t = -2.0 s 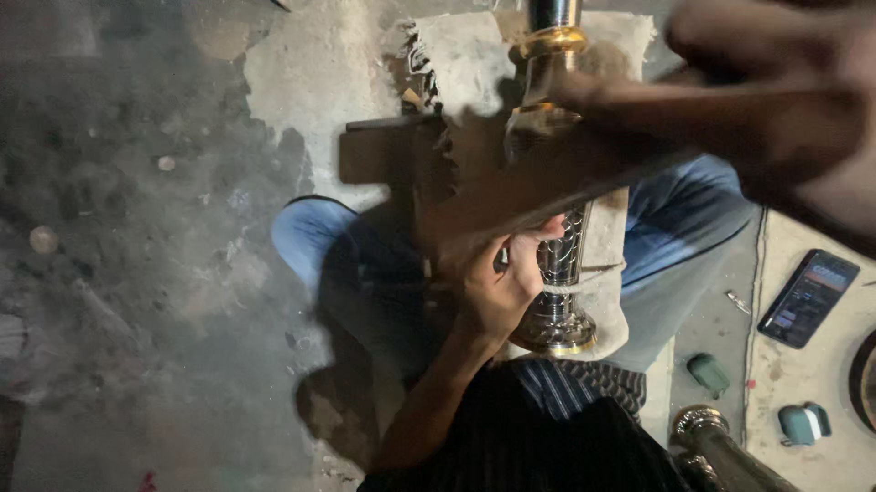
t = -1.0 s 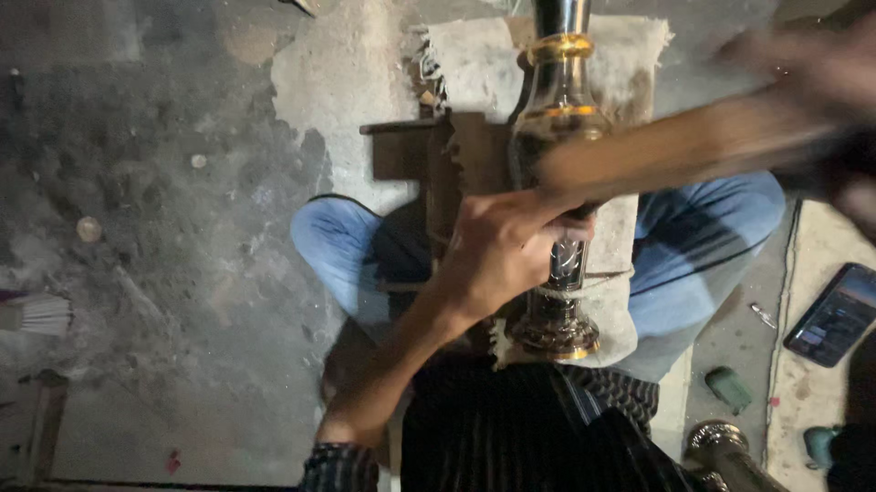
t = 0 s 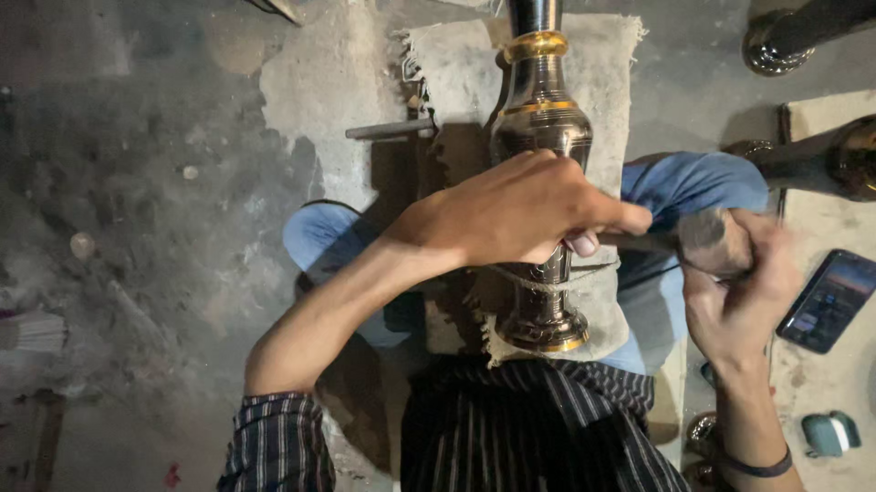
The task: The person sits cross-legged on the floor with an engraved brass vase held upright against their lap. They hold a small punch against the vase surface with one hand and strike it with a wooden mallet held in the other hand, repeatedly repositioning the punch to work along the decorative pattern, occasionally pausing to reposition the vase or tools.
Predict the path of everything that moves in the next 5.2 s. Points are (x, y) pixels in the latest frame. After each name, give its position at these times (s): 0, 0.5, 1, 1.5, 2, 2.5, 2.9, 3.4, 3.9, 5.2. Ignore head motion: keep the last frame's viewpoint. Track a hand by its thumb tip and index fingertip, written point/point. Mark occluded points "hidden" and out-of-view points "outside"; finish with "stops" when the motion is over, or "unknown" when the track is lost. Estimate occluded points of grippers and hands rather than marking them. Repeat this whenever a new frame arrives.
wooden mallet stick: (716, 243) (730, 178) (596, 124) (611, 121) (682, 105) (596, 127) (505, 141) (486, 156) (450, 240) (704, 202)
small metal punch: (630, 241) (524, 192) (530, 189) (541, 192) (551, 189) (525, 196) (521, 198) (508, 210) hidden (610, 214)
left hand: (569, 224)/(649, 221) (529, 202)/(532, 196) (539, 205)/(537, 197) (544, 203)/(547, 192) (542, 214)/(553, 200) (532, 209)/(535, 201) (529, 211)/(532, 200) (520, 219)/(523, 212) (510, 250)/(509, 233) (573, 222)/(632, 201)
right hand: (696, 245)/(727, 225) (672, 210)/(699, 206) (675, 147)/(658, 38) (709, 148)/(658, 48) (759, 179)/(743, 68) (700, 162)/(665, 79) (671, 162)/(626, 91) (622, 130)/(517, 83) (616, 171)/(527, 110) (651, 241)/(678, 226)

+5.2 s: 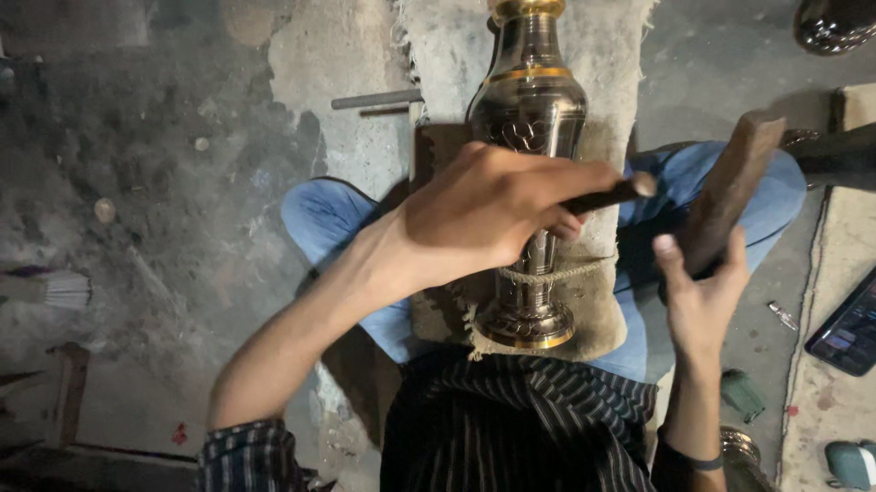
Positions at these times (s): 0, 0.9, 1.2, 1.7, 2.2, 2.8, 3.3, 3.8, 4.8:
wooden mallet stick: (725, 195) (818, 186) (736, 164) (873, 93) (779, 59) (569, 149) (790, 146) (745, 202) (792, 289)
small metal punch: (602, 198) (628, 202) (607, 200) (578, 184) (570, 183) (536, 181) (503, 180) (644, 201) (647, 259)
left hand: (563, 206)/(626, 184) (556, 186)/(646, 175) (527, 196)/(616, 181) (534, 208)/(573, 176) (535, 227)/(569, 171) (517, 234)/(521, 223) (526, 217)/(513, 194) (581, 194)/(659, 171) (607, 254)/(667, 247)
right hand: (661, 235)/(694, 221) (766, 206)/(764, 199) (750, 183)/(774, 121) (833, 142)/(796, 125) (777, 157)/(744, 69) (657, 132)/(679, 71) (681, 207)/(746, 173) (692, 238)/(736, 204) (699, 277)/(799, 259)

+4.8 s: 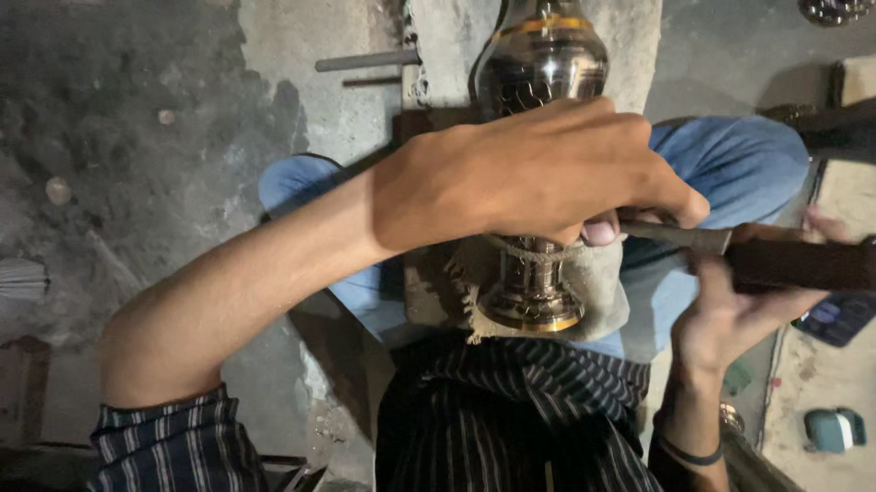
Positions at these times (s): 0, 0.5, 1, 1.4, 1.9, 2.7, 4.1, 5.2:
wooden mallet stick: (801, 264) (760, 249) (834, 249) (806, 168) (866, 100) (551, 129) outside (857, 29)
small metal punch: (664, 234) (655, 236) (650, 214) (647, 197) (599, 168) (505, 192) (472, 198) (443, 134)
left hand: (620, 229)/(686, 221) (614, 213)/(700, 210) (577, 184)/(669, 188) (565, 190)/(664, 174) (553, 184)/(595, 165) (509, 201)/(518, 193) (502, 200)/(487, 195) (487, 167)/(474, 149)
right hand: (705, 253)/(810, 232) (712, 236)/(801, 219) (780, 264)/(807, 235) (787, 198)/(784, 178) (820, 177)/(815, 113) (691, 91)/(610, 41) (701, 91)/outside (773, 117)/outside

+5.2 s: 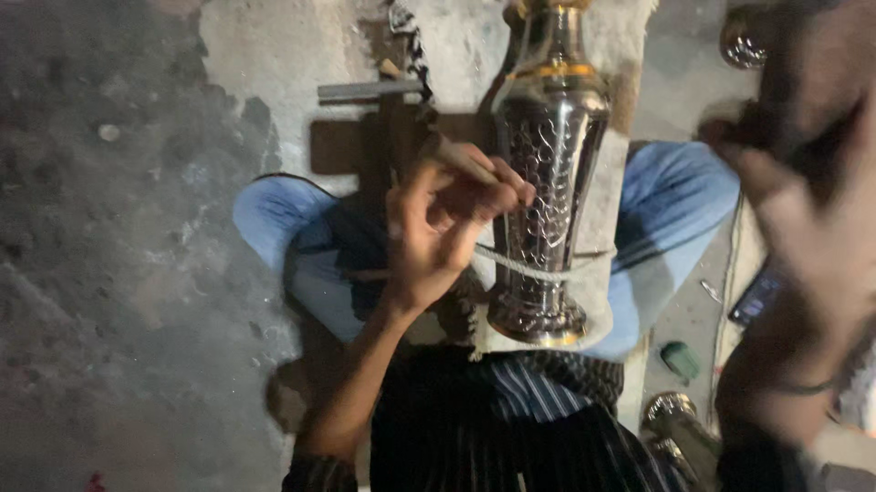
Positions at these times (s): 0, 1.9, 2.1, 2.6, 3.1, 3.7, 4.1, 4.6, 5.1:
wooden mallet stick: (808, 89) (736, 181) (805, 151) (643, 40) (414, 101) (426, 171) (624, 234) (625, 240) (757, 184)
small metal punch: (472, 167) (593, 217) (578, 205) (532, 203) (487, 222) (469, 228) (466, 243) (476, 257) (520, 211)
left hand: (512, 197)/(505, 182) (558, 218)/(595, 201) (555, 220)/(585, 197) (518, 208)/(539, 214) (508, 226)/(511, 225) (510, 233)/(497, 233) (498, 246)/(479, 238) (523, 263)/(493, 244) (538, 219)/(537, 217)
right hand: (745, 154)/(813, 57) (758, 224)/(783, 146) (754, 196)/(752, 111) (668, 157)/(606, 62) (550, 121)/(508, 48) (448, 139)/(392, 66) (584, 311)/(602, 225) (596, 304)/(604, 273) (671, 191)/(729, 158)

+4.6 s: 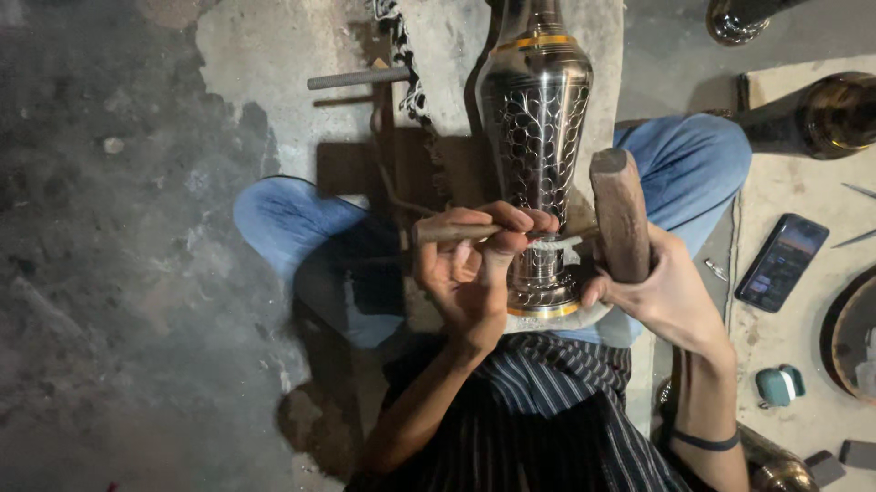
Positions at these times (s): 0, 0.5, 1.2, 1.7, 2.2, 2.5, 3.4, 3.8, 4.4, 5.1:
wooden mallet stick: (620, 216) (744, 144) (539, 134) (558, 117) (676, 120) (707, 46) (670, 183) (742, 200) (739, 254) (762, 177)
small metal punch: (468, 232) (509, 184) (516, 185) (546, 176) (575, 168) (576, 165) (631, 188) (657, 222) (651, 225) (631, 206)
left hand: (515, 236)/(484, 218) (527, 191)/(526, 188) (518, 189)/(528, 175) (532, 183)/(549, 180) (547, 185)/(568, 154) (536, 193)/(568, 152) (597, 189)/(659, 174) (617, 206)/(706, 185) (595, 192)/(694, 190) (558, 184)/(641, 179)
right hand: (595, 282)/(602, 251) (660, 159)/(715, 120) (659, 107)/(638, 63) (668, 90)/(639, 44) (700, 102)/(672, 52) (705, 108)/(669, 55) (619, 212)/(647, 196) (693, 231)/(754, 204) (747, 230)/(760, 225) (745, 185)/(758, 162)

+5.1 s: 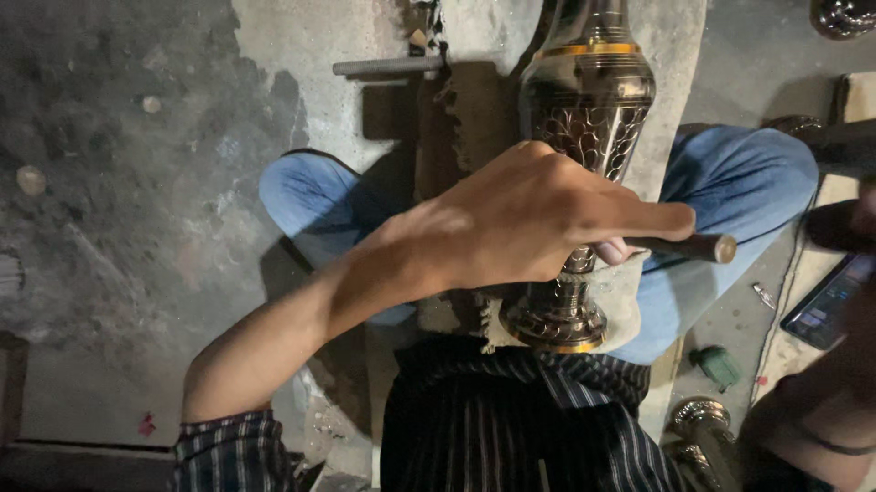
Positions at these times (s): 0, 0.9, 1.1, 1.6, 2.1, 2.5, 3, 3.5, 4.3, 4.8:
wooden mallet stick: (842, 225) (673, 152) (685, 139) (698, 154) (784, 126) (652, 93) (729, 51) (698, 141) (874, 209) (872, 246)
small metal punch: (675, 246) (585, 222) (564, 216) (549, 201) (533, 186) (549, 192) (579, 184) (622, 208) (689, 245) (681, 261)
left hand: (594, 206)/(691, 220) (555, 218)/(575, 205) (559, 222)/(573, 208) (558, 232)/(579, 236) (553, 204)/(550, 197) (553, 201)/(556, 194) (568, 197)/(581, 179) (562, 211)/(606, 188) (620, 206)/(735, 206) (644, 213)/(725, 227)
right hand: (818, 232)/(840, 207) (740, 114)/(733, 56) (725, 114)/(714, 47) (781, 150)/(782, 69) (702, 162)/(765, 128) (733, 130)/(755, 62) (771, 77)/(743, 44) (841, 153)/(787, 59) (784, 225)/outside (819, 245)/(874, 211)

